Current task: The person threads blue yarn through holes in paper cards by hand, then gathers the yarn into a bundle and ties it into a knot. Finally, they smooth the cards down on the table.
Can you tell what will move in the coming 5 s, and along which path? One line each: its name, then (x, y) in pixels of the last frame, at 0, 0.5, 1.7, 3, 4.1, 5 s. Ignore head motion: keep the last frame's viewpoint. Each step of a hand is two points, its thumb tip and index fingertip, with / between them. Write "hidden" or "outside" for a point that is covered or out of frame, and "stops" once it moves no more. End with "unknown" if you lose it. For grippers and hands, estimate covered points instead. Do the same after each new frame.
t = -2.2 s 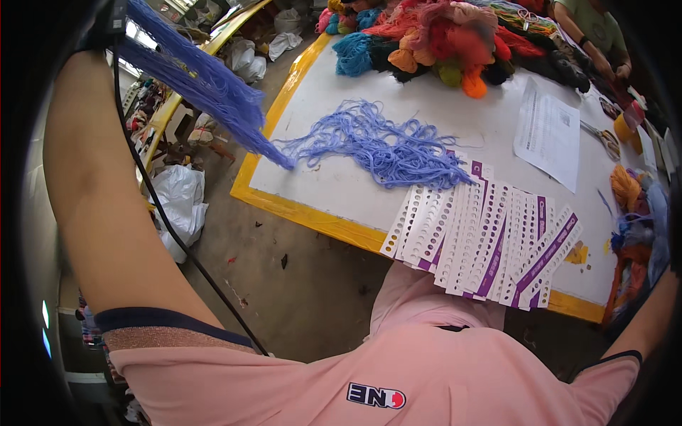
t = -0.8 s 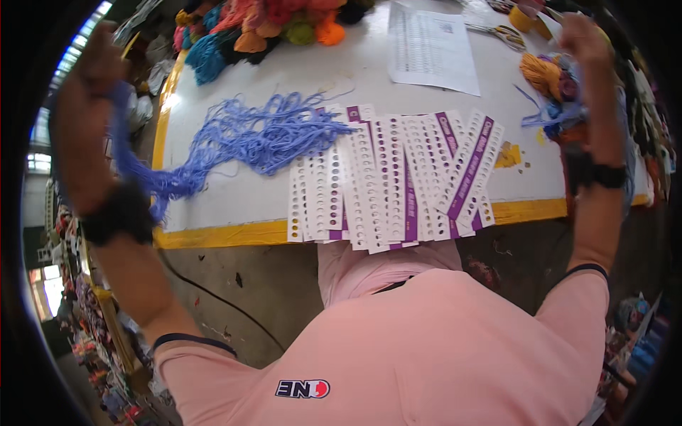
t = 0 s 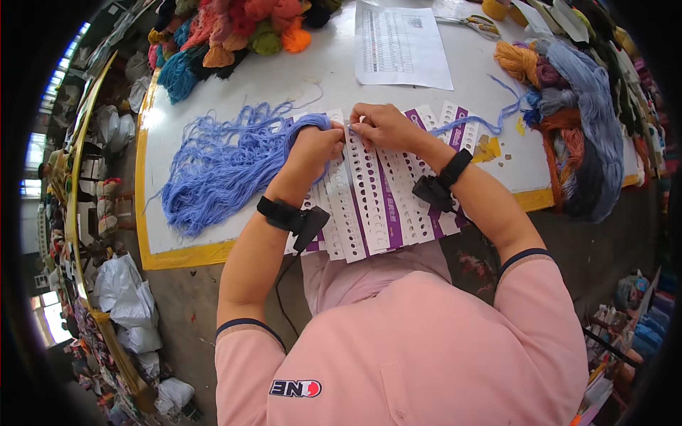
blue yarn strand: (474, 119) (469, 116) (327, 133) hidden hidden hidden
white and purple punched card: (369, 186) (373, 192) (363, 191) (358, 198) stops
left hand: (345, 131)/(349, 133) (341, 133)/(337, 136) (242, 113)/(244, 118) (302, 135)/(324, 130) (304, 138)/(322, 133) (230, 134)/(247, 115)
right hand: (355, 127)/(358, 129) (354, 129)/(356, 127) (368, 128)/(372, 138) (328, 141)/(326, 146) (321, 152)/(319, 153) (345, 151)/(346, 162)

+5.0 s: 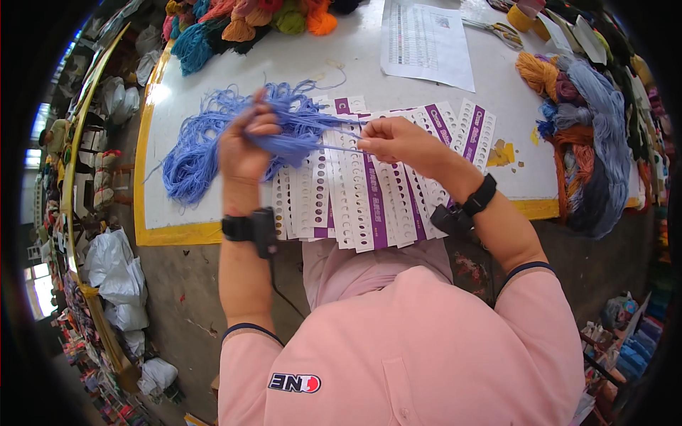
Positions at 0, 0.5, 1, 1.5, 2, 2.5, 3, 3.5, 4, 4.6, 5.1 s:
blue yarn bundle: (250, 130) (207, 148) (268, 112) (273, 112) (274, 113) (275, 113) (270, 108) (280, 121) (259, 112) (263, 118) (269, 118)
blue yarn strand: (341, 128) (476, 95) (484, 116) (481, 126) (481, 126) (480, 124) (475, 125) (342, 114) (345, 119) hidden hidden
white and purple punched card: hidden (396, 181) (396, 181) (401, 184) (386, 190) (388, 191) (387, 192) (392, 191) stops
left hand: (246, 108)/(266, 91) (110, 177)/(109, 175) (335, 111)/(346, 116) (364, 118)/(359, 120) (364, 124)/(364, 126) (369, 126)/(368, 131) (352, 117)/(349, 124) (289, 91)/(287, 94) (303, 99)/(323, 103) (328, 118)/(334, 109) (339, 128)/(341, 114)
right hand: (365, 139)/(364, 150) (611, 114)/(611, 113) (398, 119)/(397, 124) (388, 124)/(389, 127) (385, 119)/(387, 119) (378, 121)/(379, 118) (379, 124)/(384, 123) (384, 125)/(391, 139) (374, 135)/(377, 136) (348, 126)/(344, 135) (361, 123)/(352, 133)

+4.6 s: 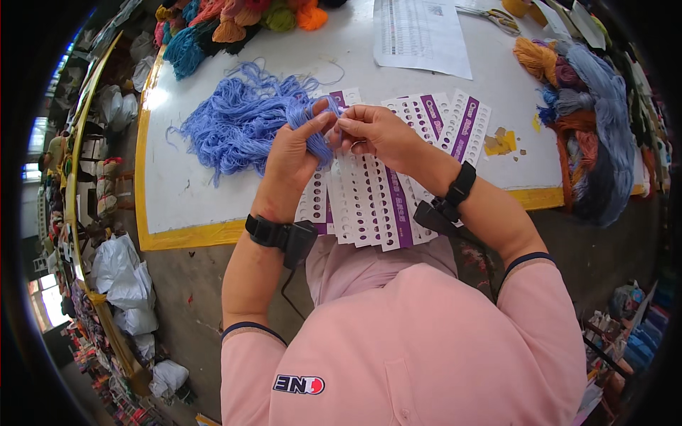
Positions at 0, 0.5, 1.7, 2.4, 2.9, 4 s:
blue yarn bundle: (256, 117) (261, 117) (213, 160) (259, 123) stops
white and purple punched card: hidden hidden hidden (412, 177) (400, 187) (394, 189)
left hand: (321, 113)/(327, 104) (333, 123)/(336, 108) (111, 187)/(111, 193) (360, 115)/(367, 121) (373, 125)/(373, 124) (356, 114)/(357, 118)
right hand: (342, 120)/(339, 129) (355, 116)/(347, 127) (613, 102)/(614, 101) (390, 116)/(390, 117) (386, 116)/(387, 116) (382, 129)/(388, 120)

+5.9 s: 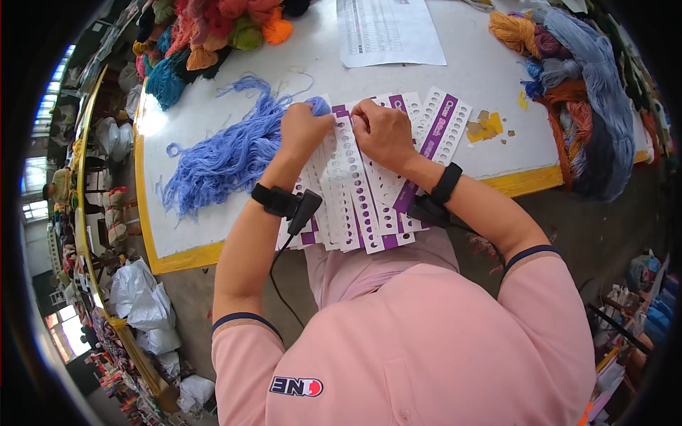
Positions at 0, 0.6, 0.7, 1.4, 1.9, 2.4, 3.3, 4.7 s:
blue yarn strand: hidden hidden hidden hidden (326, 130) (328, 130) (328, 135) (461, 72)
left hand: (332, 117)/(316, 120) (325, 136)/(314, 133) (318, 134)/(307, 131) (299, 120)/(328, 110) (316, 131)/(321, 116) (321, 136)/(324, 119) (320, 145)/(325, 129) (327, 99)/(336, 106)
right hand: (360, 118)/(361, 118) (363, 118)/(362, 118) (361, 118)/(361, 118) (315, 140)/(315, 144) (336, 131)/(333, 141) (345, 124)/(337, 136) (339, 129)/(338, 135) (376, 115)/(377, 117)

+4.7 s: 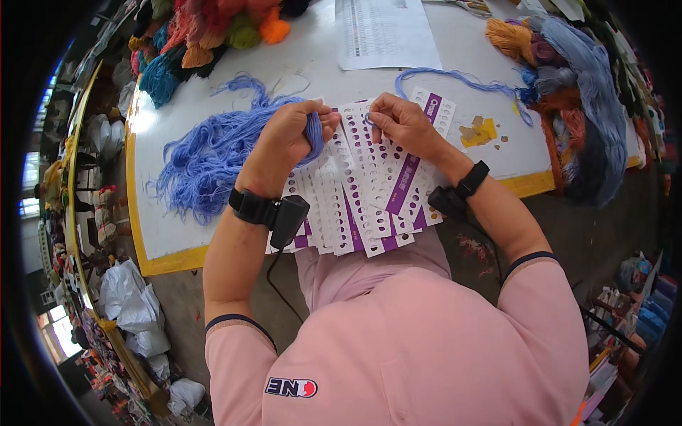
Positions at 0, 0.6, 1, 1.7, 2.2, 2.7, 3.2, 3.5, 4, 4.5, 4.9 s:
blue yarn bundle: (224, 147) (242, 145) (239, 149) (239, 145) (197, 175) (234, 153) (234, 154) (233, 154) (219, 157) (206, 166) (213, 151)
blue yarn strand: (458, 77) (463, 76) (458, 76) (461, 82) (284, 141) hidden hidden hidden hidden hidden hidden
blue yarn strand: hidden hidden hidden hidden hidden hidden (325, 126) (324, 129) (321, 133) (454, 83) (479, 106)
white and purple punched card: (373, 181) (381, 184) (382, 186) (386, 189) (380, 190) (388, 195) stops
left hand: (322, 100)/(331, 108) (347, 120)/(348, 123) (345, 129)/(345, 131) (347, 125)/(349, 130) (129, 167)/(131, 166) (312, 116)/(337, 111) (303, 117)/(332, 117) (310, 121)/(334, 118) (248, 124)/(258, 123) (110, 198)/(113, 198) (240, 123)/(249, 123)
right hand: (371, 118)/(372, 121) (363, 118)/(366, 120) (359, 120)/(363, 125) (357, 124)/(363, 131) (347, 126)/(351, 135) (325, 128)/(325, 131) (337, 125)/(331, 129) (322, 136)/(320, 141) (354, 126)/(352, 132) (589, 90)/(590, 85) (412, 124)/(408, 123)

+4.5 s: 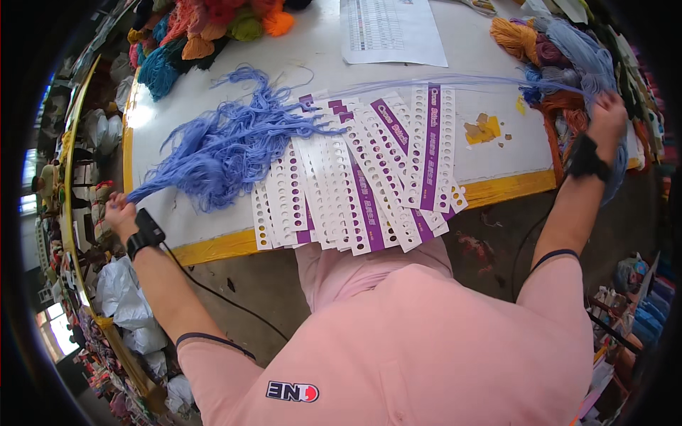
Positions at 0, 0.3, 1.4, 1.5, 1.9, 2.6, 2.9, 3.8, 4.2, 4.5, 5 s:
blue yarn bundle: (208, 160) (216, 145) (242, 141) (242, 139) (241, 137) (238, 141) (234, 136) (212, 147) (226, 147) (230, 142) (230, 143)
blue yarn strand: (458, 81) (484, 104) (483, 105) (481, 103) (486, 101) (484, 101) (479, 99) (306, 123) hidden hidden hidden
white and purple punched card: (403, 160) (403, 160) (378, 179) (377, 176) (387, 181) (390, 184) (386, 179) (385, 189) stops
left hand: (111, 192)/(114, 192) (243, 117)/(253, 117) (355, 124)/(356, 127) (351, 119)/(354, 118) (356, 118)/(357, 125) (355, 124)/(357, 130) (340, 118)/(337, 125) (160, 127)/(164, 125) (303, 110)/(327, 106) (304, 111)/(331, 108) (319, 125)/(325, 112)
right hand: (593, 91)/(594, 86) (417, 120)/(412, 120) (366, 117)/(370, 120) (365, 114)/(368, 117) (362, 118)/(361, 117) (362, 117)/(365, 120) (361, 118)/(366, 116) (357, 121)/(365, 130) (347, 124)/(350, 123) (324, 128)/(325, 133) (337, 125)/(333, 134)

